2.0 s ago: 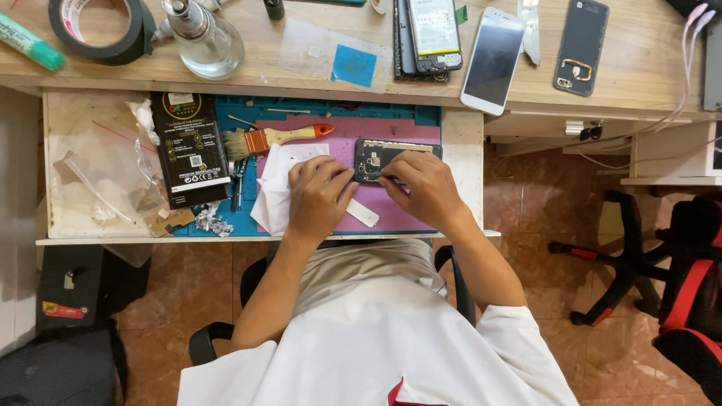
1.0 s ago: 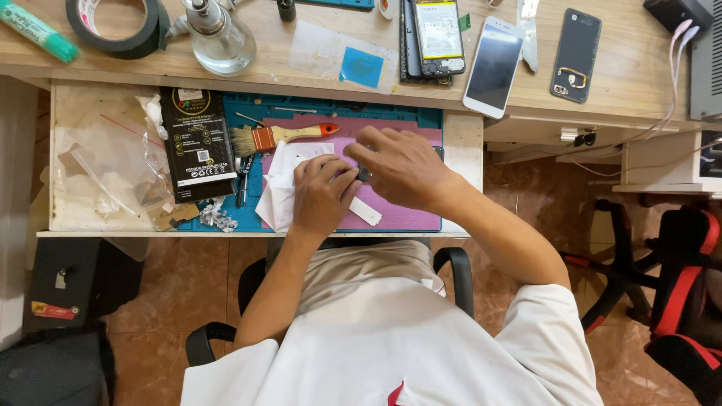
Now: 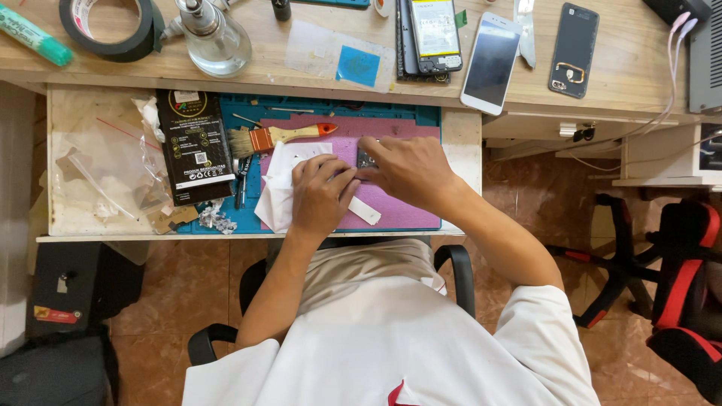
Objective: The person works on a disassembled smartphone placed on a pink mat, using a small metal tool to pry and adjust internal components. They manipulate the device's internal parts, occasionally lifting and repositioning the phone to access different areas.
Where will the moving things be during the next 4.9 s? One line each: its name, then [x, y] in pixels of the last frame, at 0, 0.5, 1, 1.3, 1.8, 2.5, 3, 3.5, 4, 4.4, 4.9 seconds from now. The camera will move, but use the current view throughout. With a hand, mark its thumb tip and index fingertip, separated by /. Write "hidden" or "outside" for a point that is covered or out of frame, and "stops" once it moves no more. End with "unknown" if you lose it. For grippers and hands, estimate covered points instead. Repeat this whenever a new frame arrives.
precision screwdriver with red cap: hidden hidden hidden hidden [439, 154] [415, 160] [405, 159] [404, 159] [396, 155] [390, 151] [381, 146]
left hand: [356, 180]/[356, 173] [356, 180]/[356, 173] [355, 180]/[356, 173] [356, 180]/[355, 173] [356, 180]/[352, 170] [369, 184]/[361, 141] [368, 185]/[356, 141] stops
right hand: [365, 168]/[367, 145] [374, 169]/[361, 151] [375, 173]/[368, 150] [380, 172]/[379, 165] [435, 159]/[434, 150] [408, 163]/[412, 158] [394, 159]/[397, 156] [393, 158]/[395, 154] [374, 153]/[371, 144] [380, 151]/[359, 130] [377, 153]/[369, 124]

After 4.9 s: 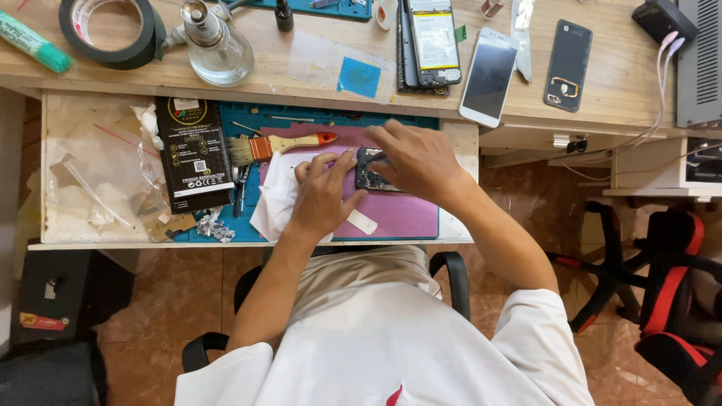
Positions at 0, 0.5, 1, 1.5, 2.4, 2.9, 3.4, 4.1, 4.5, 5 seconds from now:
precision screwdriver with red cap: [381, 157] [385, 157] [422, 156] [450, 160] [459, 177] [457, 178] [448, 173] [435, 167] [440, 162] [441, 162]
left hand: [363, 194]/[353, 151] [362, 182]/[356, 154] [361, 172]/[364, 165] [364, 168]/[366, 167] [395, 201]/[401, 162] [395, 202]/[400, 162] [395, 202]/[401, 162] [402, 196]/[397, 167] [403, 195]/[397, 167] [406, 198]/[406, 165]
right hand: [377, 163]/[369, 135] [387, 160]/[382, 153] [416, 160]/[415, 156] [444, 161]/[445, 156] [449, 175]/[453, 175] [446, 176]/[449, 175] [438, 174]/[441, 176] [436, 170]/[427, 151] [438, 167]/[435, 154] [436, 165]/[437, 157]

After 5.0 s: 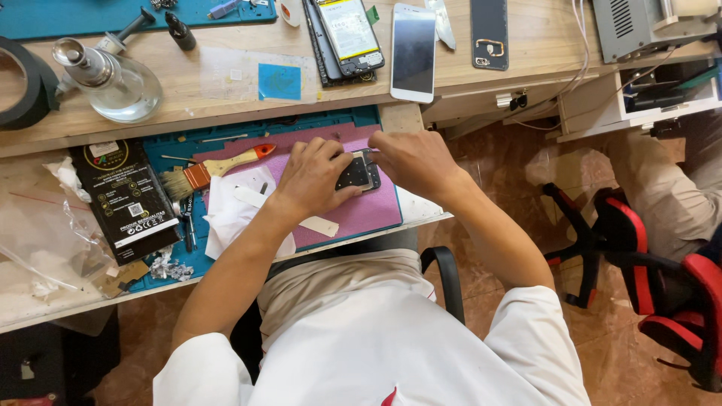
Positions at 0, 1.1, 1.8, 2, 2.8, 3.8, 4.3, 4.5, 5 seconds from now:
precision screwdriver with red cap: [380, 150] [386, 156] [388, 158] [393, 156] [405, 147] [397, 147] [394, 146] stops
left hand: [358, 192]/[349, 160] [356, 192]/[350, 158] [355, 189]/[349, 158] [356, 185]/[352, 155] [365, 168]/[363, 163] [321, 144]/[319, 143] [292, 151]/[291, 137] stops
right hand: [377, 154]/[375, 146] [379, 165]/[364, 135] [384, 163]/[384, 153] [388, 162]/[390, 156] [405, 149]/[406, 143] [386, 149]/[389, 144] [382, 146]/[385, 144] stops

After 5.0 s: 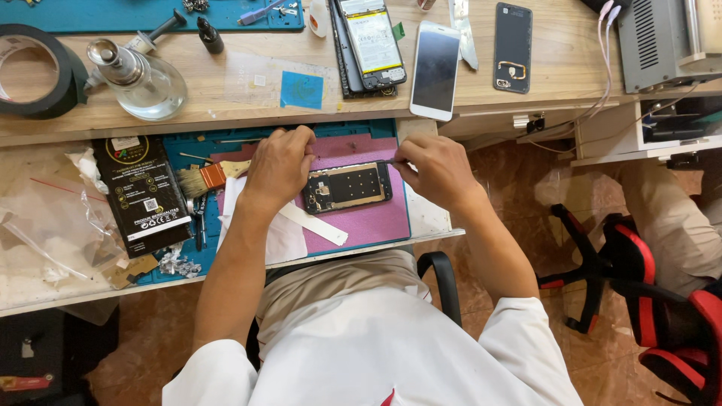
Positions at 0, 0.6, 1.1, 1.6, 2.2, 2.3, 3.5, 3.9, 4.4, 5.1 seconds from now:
precision screwdriver with red cap: [406, 161] [392, 158] [413, 160] [399, 161] [402, 160] [402, 160] [394, 153] [403, 158] stops
left hand: [310, 161]/[310, 145] [313, 162]/[315, 150] [300, 155]/[303, 143] [304, 158]/[307, 146] [368, 210]/[368, 167] stops

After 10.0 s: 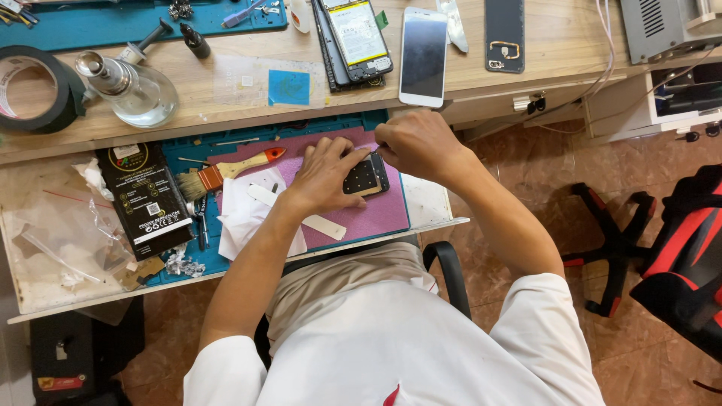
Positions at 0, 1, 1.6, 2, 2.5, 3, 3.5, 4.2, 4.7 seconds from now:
precision screwdriver with red cap: [385, 145] [385, 147] [385, 147] [383, 148] [388, 150] [401, 168] [399, 164] [400, 163] [380, 146]
right hand: [384, 143]/[385, 145] [384, 146]/[384, 147] [387, 147]/[386, 148] [383, 142]/[385, 145] [376, 155]/[387, 118] [378, 167]/[383, 160] [378, 161]/[383, 155] [379, 161]/[383, 154] [372, 154]/[371, 145]

